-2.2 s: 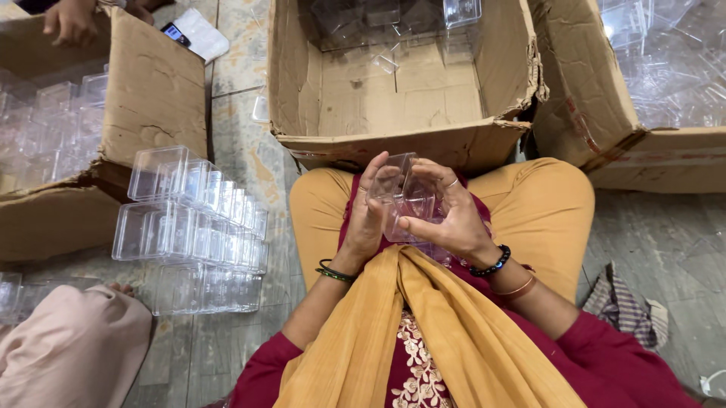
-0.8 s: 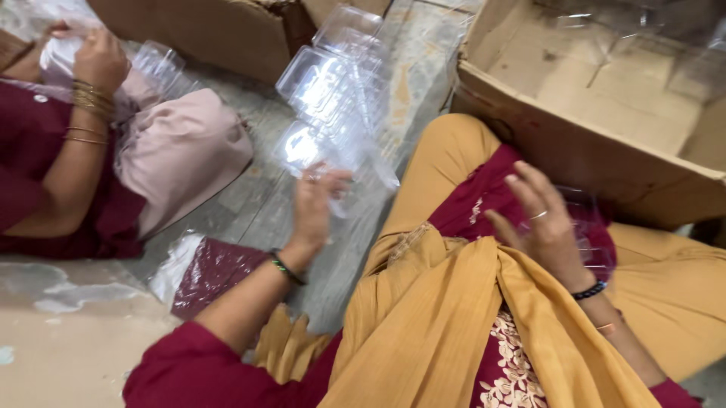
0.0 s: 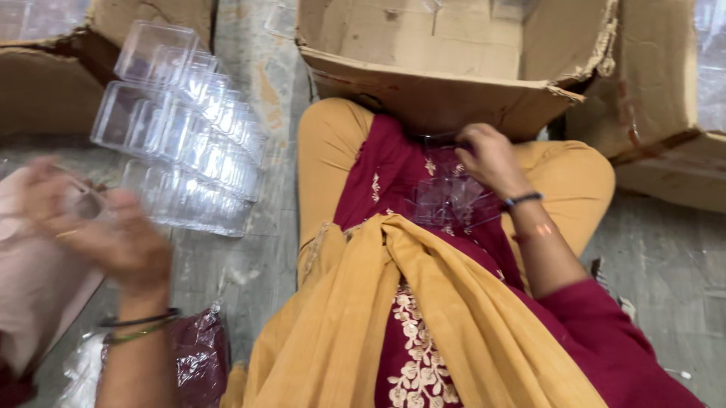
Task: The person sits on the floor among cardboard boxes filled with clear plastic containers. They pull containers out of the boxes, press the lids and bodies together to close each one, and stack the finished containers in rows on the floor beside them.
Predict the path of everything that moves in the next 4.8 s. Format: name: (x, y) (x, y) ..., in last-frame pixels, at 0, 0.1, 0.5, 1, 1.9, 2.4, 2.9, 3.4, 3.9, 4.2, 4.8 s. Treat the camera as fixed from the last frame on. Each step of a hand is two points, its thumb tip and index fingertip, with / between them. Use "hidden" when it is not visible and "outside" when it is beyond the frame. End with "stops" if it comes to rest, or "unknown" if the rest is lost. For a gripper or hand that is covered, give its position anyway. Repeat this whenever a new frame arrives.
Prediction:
clear plastic container body: (442, 156) (441, 157) (419, 138) (336, 162) (396, 184) (419, 177) (412, 42) (397, 76) (405, 74) (415, 69) (414, 72)
left hand: (136, 196)/(80, 175) (236, 180)/(202, 164) (411, 177)/(372, 115) (328, 141)/(314, 122) (359, 160)/(396, 143) (433, 182)/(427, 145) (442, 54)/outside (417, 96)/(398, 46) (424, 98)/(407, 47) (434, 90)/(416, 40) (438, 84)/(414, 41)
right hand: (460, 150)/(462, 140) (463, 169)/(454, 159) (441, 172)/(435, 169) (434, 240)/(426, 194) (425, 171)/(425, 152) (437, 148)/(439, 152) (704, 37)/(695, 47) (627, 28)/(690, 9) (639, 65)/(683, 18) (684, 74)/(724, 37) (611, 129)/(649, 106)

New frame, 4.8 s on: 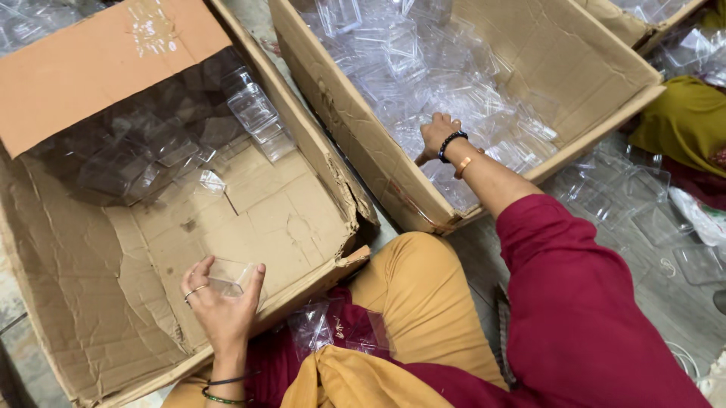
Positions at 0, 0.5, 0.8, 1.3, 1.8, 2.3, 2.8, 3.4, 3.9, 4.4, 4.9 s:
clear plastic container body: (231, 281) (238, 270) (240, 271) (242, 267) (245, 266) (246, 260) (245, 256) (239, 262) (233, 265) (229, 275) (236, 269)
bunch of clear plastic lids: hidden hidden hidden hidden (453, 160) (451, 156) (442, 120) (382, 336) stops
left hand: (260, 270)/(210, 260) (270, 259)/(220, 248) (270, 259)/(219, 249) (271, 259)/(221, 249) (271, 259)/(221, 250) (271, 254)/(221, 247) (271, 249)/(225, 241) (264, 252)/(217, 244) (260, 257)/(214, 247) (252, 265)/(208, 256) (263, 263)/(217, 253)
right hand: (418, 167)/(426, 135) (415, 164)/(412, 142) (417, 161)/(421, 146) (423, 160)/(424, 158) (427, 165)/(421, 159) (411, 158)/(422, 168) (424, 125)/(444, 115) (368, 355)/(352, 336) (397, 118)/(404, 113) (382, 141)/(398, 116) (380, 135)/(382, 131)

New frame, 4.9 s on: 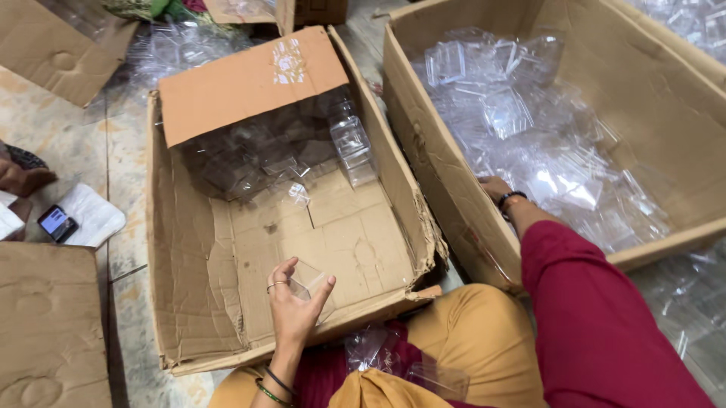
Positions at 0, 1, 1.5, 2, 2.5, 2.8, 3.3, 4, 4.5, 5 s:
bunch of clear plastic lids: hidden (426, 366) (349, 364) stops
left hand: (330, 281)/(293, 261) (330, 268)/(293, 251) (324, 271)/(289, 256) (316, 275)/(283, 260) (320, 276)/(288, 261) (326, 271)/(294, 255) stops
right hand: (461, 181)/(464, 177) (439, 351)/(429, 344) (485, 245)/(473, 225) (534, 232)/(538, 203) (538, 229)/(520, 196) (542, 192)/(539, 177) (510, 226)/(500, 208) (513, 241)/(504, 225) (511, 239)/(501, 225) (510, 244)/(500, 231)

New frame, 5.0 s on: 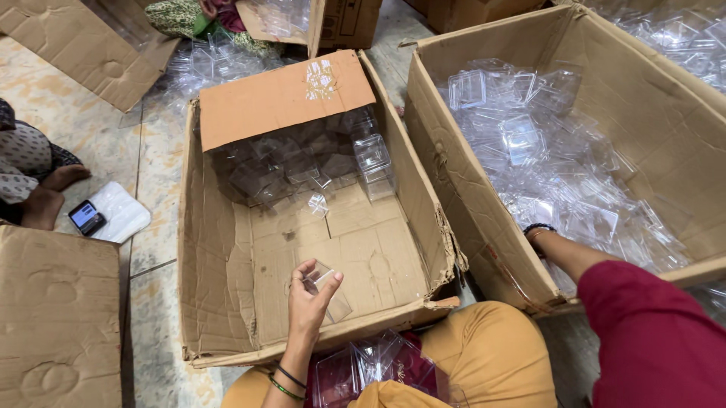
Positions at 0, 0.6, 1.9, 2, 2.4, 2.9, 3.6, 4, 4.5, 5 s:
clear plastic container body: (324, 288) (322, 285) (284, 372) (284, 395) outside outside outside outside outside outside
clear plastic lid: hidden hidden hidden (373, 363) (366, 355) outside outside outside outside outside
bunch of clear plastic lids: hidden (551, 259) outside outside outside outside hidden hidden hidden hidden
left hand: (339, 277)/(314, 262) (333, 272)/(310, 259) (279, 350)/(256, 333) (269, 380)/(256, 359) outside/(307, 383) outside/(313, 395) outside outside/(283, 401) (285, 407)/(312, 371) outside
right hand: (523, 269)/(513, 256) (526, 260)/(513, 243) (382, 351)/(373, 333) (384, 353)/(380, 340) (387, 367)/(390, 356) outside/(348, 407) outside outside/(336, 401) outside outside

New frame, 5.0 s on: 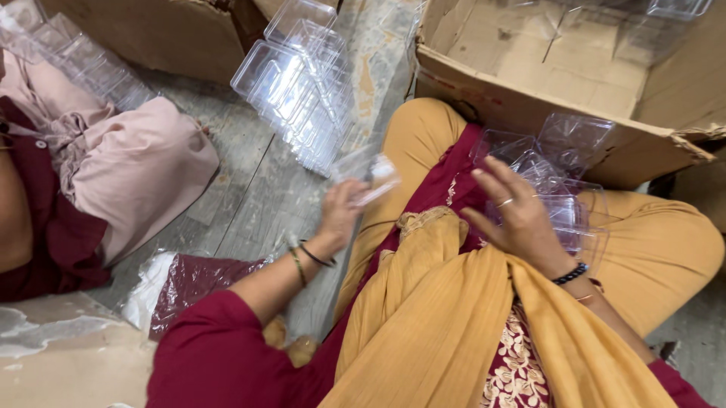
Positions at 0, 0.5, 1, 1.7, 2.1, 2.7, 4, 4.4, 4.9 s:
clear plastic container body: (366, 176) (301, 185) (304, 186) (305, 188) (312, 187) stops
clear plastic lid: (369, 173) (301, 182) (304, 184) (305, 185) stops
clear plastic container body: hidden hidden (487, 150) (482, 156) (494, 169) (480, 162) (528, 169) (550, 180) (499, 142)
clear plastic lid: hidden hidden hidden hidden hidden hidden hidden (592, 209) (564, 169)
left hand: (356, 186)/(360, 183) (306, 173)/(286, 196) (322, 199)/(302, 207) (340, 220)/(308, 186) (429, 175)/(421, 148) (446, 137)/(443, 129) (516, 179)/(522, 146) (537, 181)/(550, 147) (496, 134)/(513, 139)
right hand: (466, 212)/(477, 172) (541, 188)/(560, 161) (491, 170)/(495, 148) (469, 171)/(485, 134) (482, 196)/(494, 157) (458, 191)/(476, 145) (574, 214)/(626, 195) (568, 212)/(613, 195) (575, 184)/(588, 151)

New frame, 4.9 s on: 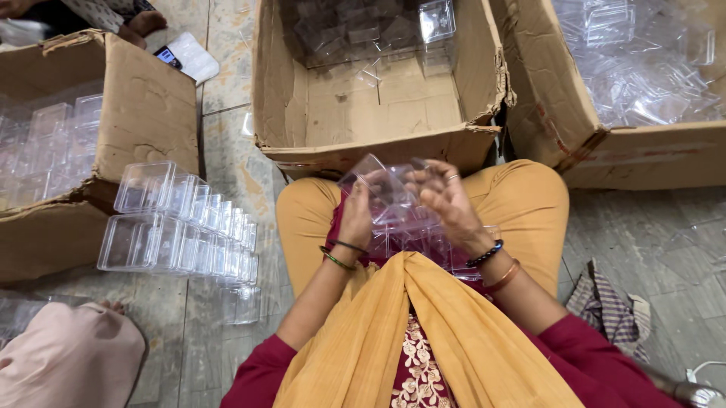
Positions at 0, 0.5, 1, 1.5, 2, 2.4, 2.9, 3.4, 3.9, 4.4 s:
clear plastic container body: (370, 185) (384, 202) (392, 232) (392, 300) (363, 196) (365, 214) (378, 219) (361, 195) (349, 201) (348, 233)
clear plastic lid: (415, 185) (415, 213) (427, 240) (420, 293) (380, 207) (387, 215) (396, 216) (371, 189) (357, 194) (351, 230)
left hand: (362, 181)/(380, 176) (376, 184)/(395, 172) (355, 202)/(370, 203) (335, 239)/(369, 251) (338, 187)/(337, 184) (355, 225)/(346, 176) (363, 245)/(379, 190) (354, 195)/(351, 174) (314, 190)/(345, 186) (319, 219)/(348, 220)
right hand: (424, 194)/(426, 162) (427, 215)/(413, 172) (448, 244)/(416, 187) (449, 302)/(425, 242) (393, 244)/(427, 179) (375, 249)/(397, 183) (387, 256)/(407, 184) (388, 239)/(392, 188) (394, 207)/(390, 178) (363, 250)/(353, 226)

